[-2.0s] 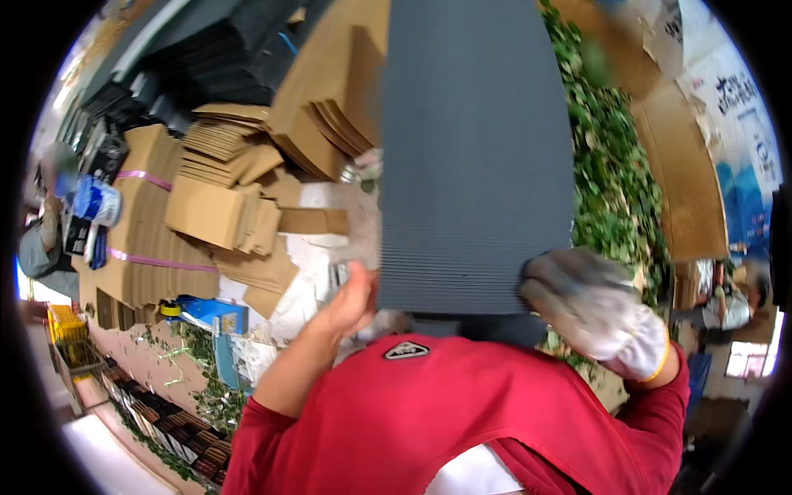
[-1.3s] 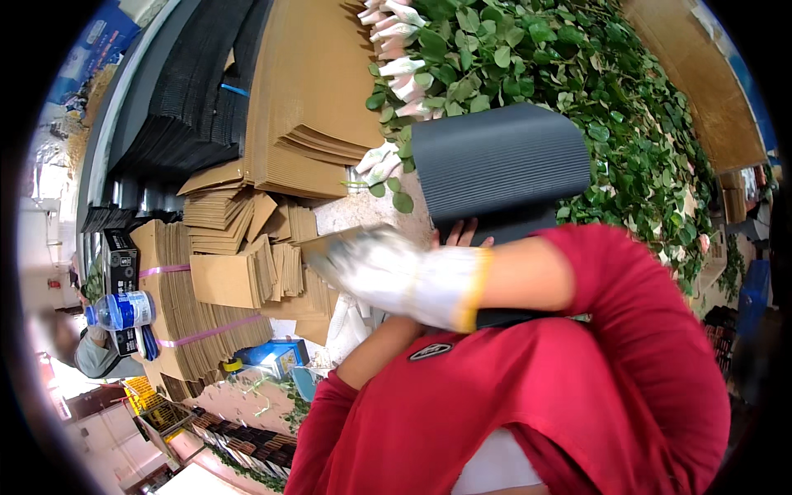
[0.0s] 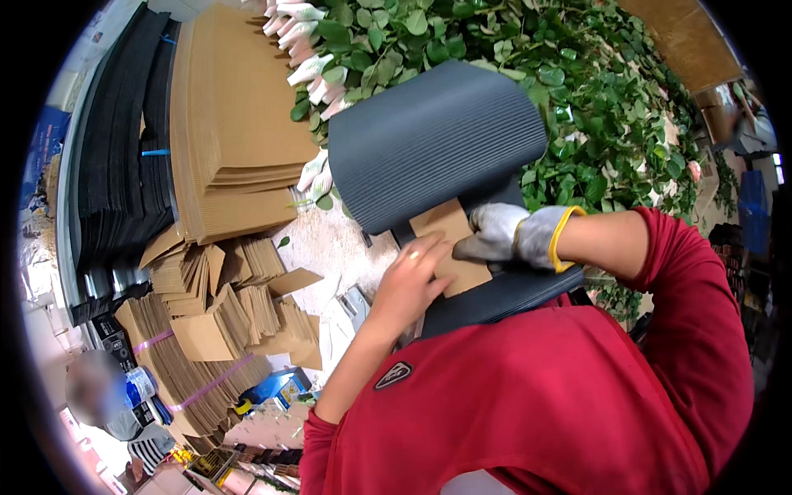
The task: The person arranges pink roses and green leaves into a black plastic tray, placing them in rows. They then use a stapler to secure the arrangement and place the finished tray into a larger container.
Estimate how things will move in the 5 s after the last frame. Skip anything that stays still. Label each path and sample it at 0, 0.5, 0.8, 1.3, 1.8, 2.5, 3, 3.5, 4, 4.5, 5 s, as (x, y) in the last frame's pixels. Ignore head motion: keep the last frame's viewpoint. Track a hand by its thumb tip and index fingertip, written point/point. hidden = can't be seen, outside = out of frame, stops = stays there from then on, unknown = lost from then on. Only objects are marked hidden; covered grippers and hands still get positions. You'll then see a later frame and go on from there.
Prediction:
black corrugated wrapping sheet: (443, 173) (444, 153) (435, 154) stops
small brown cardboard strip: (450, 246) (451, 247) (449, 249) (452, 241) (437, 231) stops
pair of leafy pink roses: hidden hidden (404, 11) outside (497, 245) (515, 238) (503, 240) (498, 240) (491, 243) (496, 258) (491, 242)
white mesh bud sleeve: hidden hidden hidden hidden hidden hidden (447, 253) (458, 249) (436, 248) (449, 276) hidden
white mesh bud sleeve: hidden hidden hidden hidden hidden hidden hidden hidden (470, 247) (487, 270) (461, 272)
left hand: (447, 279)/(448, 247) (444, 292)/(451, 263) (441, 290)/(448, 270) (442, 279)/(453, 261) (425, 282)/(437, 242) (434, 270)/(433, 246) (437, 269)/(436, 239) (434, 257)/(437, 243) (395, 284)/(386, 277) (427, 269)/(429, 293) (434, 313)/(425, 290)
right hand: (466, 253)/(482, 251) (448, 163)/(435, 161) (452, 18)/(439, 11) unknown

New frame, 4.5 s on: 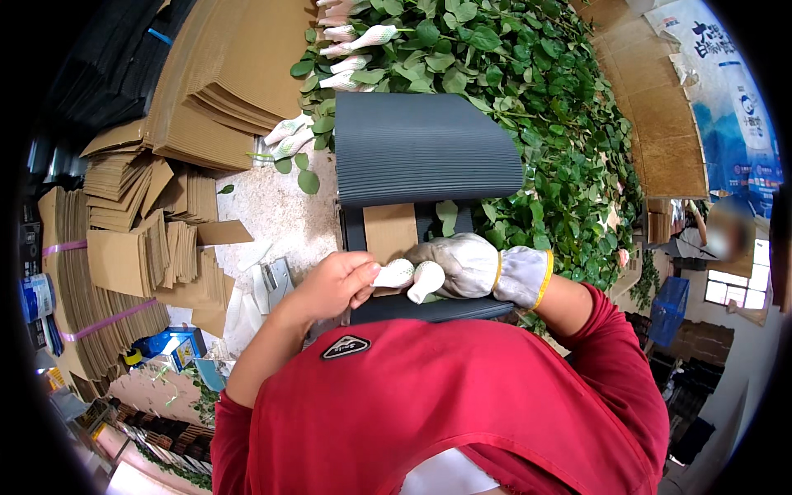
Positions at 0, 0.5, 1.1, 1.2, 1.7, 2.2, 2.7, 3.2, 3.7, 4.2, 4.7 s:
pair of leafy pink roses: (439, 272) (431, 258) (406, 279) (397, 275) (409, 272) (436, 262) stops
single leafy rose in white net: hidden hidden hidden hidden hidden hidden (600, 66) (445, 101) hidden hidden hidden
small bunch of leafy pink roses: hidden hidden hidden hidden hidden hidden hidden hidden (524, 45) (495, 38) (552, 10)
white mesh bud sleeve: (426, 281) (404, 274) hidden hidden hidden hidden hidden hidden hidden hidden hidden
left hand: (373, 262)/(365, 285) (366, 306)/(364, 281) (379, 268)/(392, 252) (376, 265)/(386, 247) (368, 298)/(383, 252) (368, 298)/(376, 266) (373, 296)/(381, 264) (372, 294)/(376, 253) (378, 285)/(386, 268) (361, 291)/(370, 271) (370, 292)/(379, 268)
right hand: (420, 285)/(407, 263) (427, 267)/(423, 250) (416, 290)/(422, 283) (401, 287)/(406, 281) (450, 276)/(440, 268) (526, 183)/(515, 177) (626, 99)/(621, 88) (511, 49)/(505, 14) (494, 33)/(492, 17) (444, 22)/(437, 14) outside

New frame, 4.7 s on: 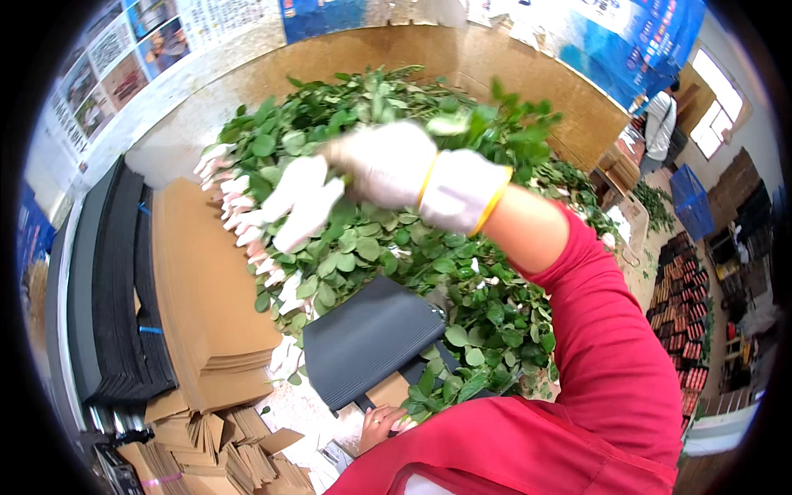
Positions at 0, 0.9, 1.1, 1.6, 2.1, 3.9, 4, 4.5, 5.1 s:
small bunch of leafy pink roses: (371, 167) (350, 228) (326, 194) (475, 25) (330, 211) (359, 374) (369, 374) (455, 370) (445, 365)
white mesh bud sleeve: hidden hidden hidden hidden hidden (369, 426) (385, 441) hidden hidden
left hand: (410, 432)/(405, 413) (414, 431)/(410, 414) (411, 432)/(410, 415) (411, 431)/(408, 413) (412, 430)/(411, 415) (369, 475)/(356, 466) (380, 484)/(370, 488) (424, 427)/(412, 398) (416, 423)/(402, 398)
right hand: (345, 178)/(336, 170) (320, 219)/(302, 210) (287, 218)/(280, 211) outside (305, 235)/(290, 226) (367, 385)/(338, 391) (364, 370)/(334, 373) (442, 378)/(414, 371) (430, 375)/(404, 371)

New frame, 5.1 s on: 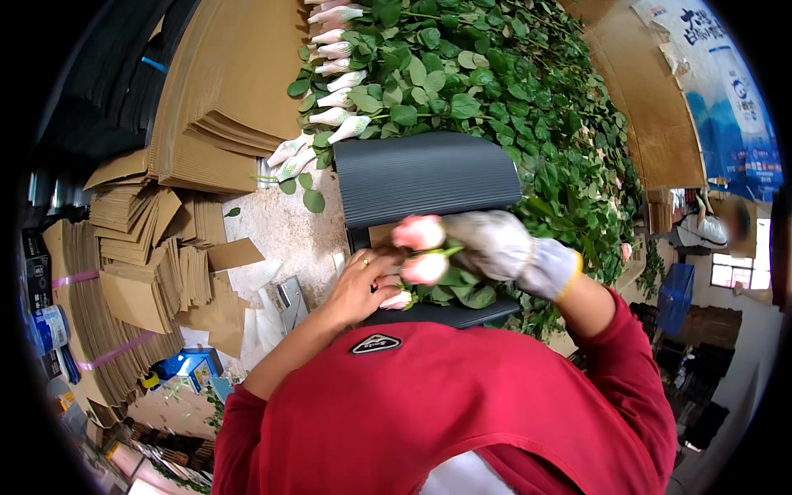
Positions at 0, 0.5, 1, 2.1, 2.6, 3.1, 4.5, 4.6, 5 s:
black corrugated wrapping sheet: (424, 186) (424, 186) (424, 186) (424, 186) (424, 186) (438, 162) (441, 188) (441, 197) (436, 209)
small brown cardboard strip: (235, 255) (235, 255) (235, 255) (235, 255) (235, 255) (235, 255) (235, 255) (224, 256) (395, 281)
small bunch of leafy pink roses: (464, 247) (440, 259) (427, 249) (422, 242) (419, 244) (443, 243) hidden hidden hidden
left hand: (397, 296)/(396, 261) (389, 275)/(393, 249) (394, 276)/(389, 251) (397, 292)/(396, 251) (392, 289)/(392, 255) (391, 287)/(391, 250) (379, 314)/(388, 297) (377, 320)/(386, 306) (368, 321)/(385, 301)
right hand: (448, 248)/(425, 229) (454, 245)/(435, 224) (433, 233)/(413, 217) (438, 264)/(436, 252) (418, 271)/(420, 260) (582, 115)/(541, 102) (276, 268)/(273, 263) (276, 255)/(284, 252) (437, 288)/(438, 278)

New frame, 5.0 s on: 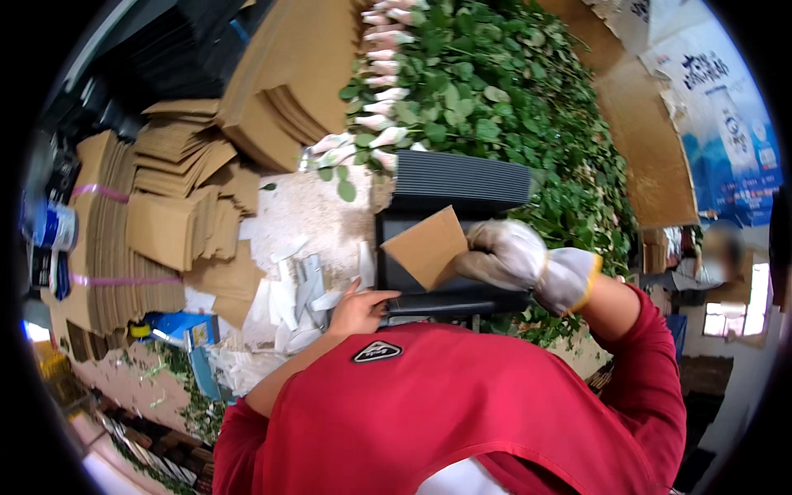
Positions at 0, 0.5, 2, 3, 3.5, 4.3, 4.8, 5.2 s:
small brown cardboard strip: (427, 247) (422, 254) (416, 264) (425, 256) stops
bunch of open pink roses: hidden hidden (451, 57) (451, 57) (458, 39) (592, 56) hidden (488, 114)
left hand: (377, 312)/(396, 295) (381, 288)/(398, 285) (393, 311)/(406, 296) (397, 304)/(414, 292) (401, 306)/(417, 293) (400, 295)/(413, 283) (402, 285)/(413, 283) (406, 256)/(399, 237)
right hand: (459, 263)/(458, 258) (446, 285)/(459, 286) (464, 76)/(464, 69) (441, 62)/(437, 55) (434, 50)/(443, 26) (569, 47)/(570, 32) unknown

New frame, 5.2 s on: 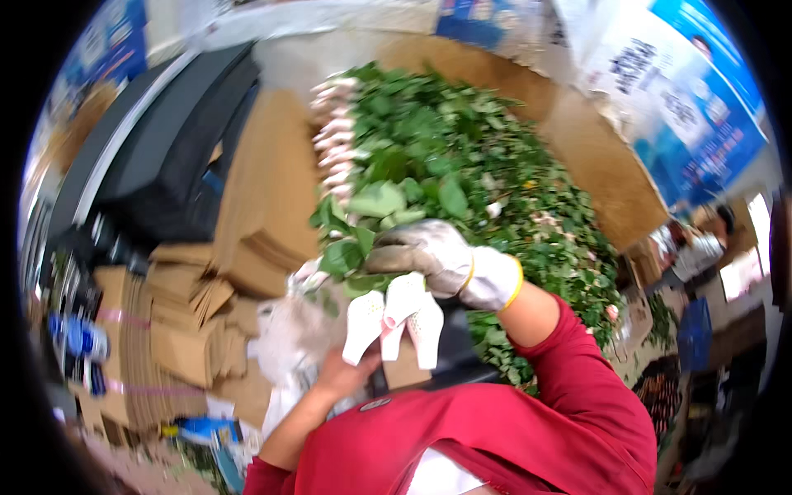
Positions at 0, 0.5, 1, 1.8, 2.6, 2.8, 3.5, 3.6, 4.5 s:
bunch of open pink roses: (396, 247) (347, 259) (340, 266) (314, 246) (349, 177) (330, 166) (499, 30) (595, 44) (428, 344)
single long-stemmed pink rose: hidden hidden hidden hidden hidden hidden (281, 229) (299, 230) (288, 257)
white mesh bud sleeve: (427, 332) (387, 317) (371, 319) (361, 311) hidden hidden hidden hidden hidden
left hand: (383, 358)/(374, 343) (312, 377)/(301, 378) (313, 358)/(277, 344) (371, 347)/(360, 360) (410, 373)/(406, 361) (410, 375)/(408, 360) (241, 276)/(227, 263) (260, 269)/(248, 258) (390, 389)/(398, 374)
right hand: (393, 284)/(373, 265) (357, 279)/(338, 264) (349, 275)/(329, 269) (334, 271)/(311, 247) (355, 212)/(340, 164) (334, 200)/(318, 150) (427, 74)/(399, 55) (538, 57)/(508, 8) (430, 372)/(435, 370)

